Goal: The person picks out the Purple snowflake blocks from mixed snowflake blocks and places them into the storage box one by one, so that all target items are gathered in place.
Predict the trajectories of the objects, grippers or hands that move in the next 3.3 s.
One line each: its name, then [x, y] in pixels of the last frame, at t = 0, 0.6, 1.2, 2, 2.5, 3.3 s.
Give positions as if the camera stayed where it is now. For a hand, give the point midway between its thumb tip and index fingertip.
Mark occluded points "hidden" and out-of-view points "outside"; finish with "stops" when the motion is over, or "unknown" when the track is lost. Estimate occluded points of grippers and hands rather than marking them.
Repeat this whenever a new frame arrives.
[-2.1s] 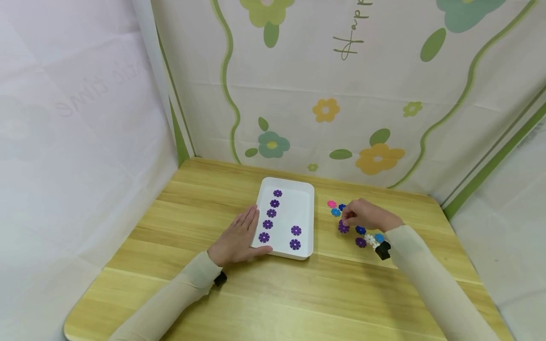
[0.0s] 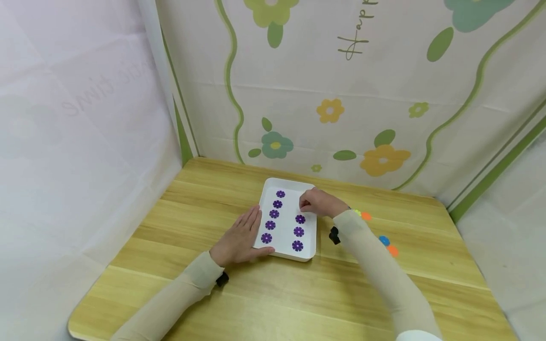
purple snowflake block: [364, 245] [364, 245] [364, 245] [357, 238] [337, 215] hidden
right hand: [302, 213] [347, 229] [363, 248] [359, 237] [342, 214] unknown

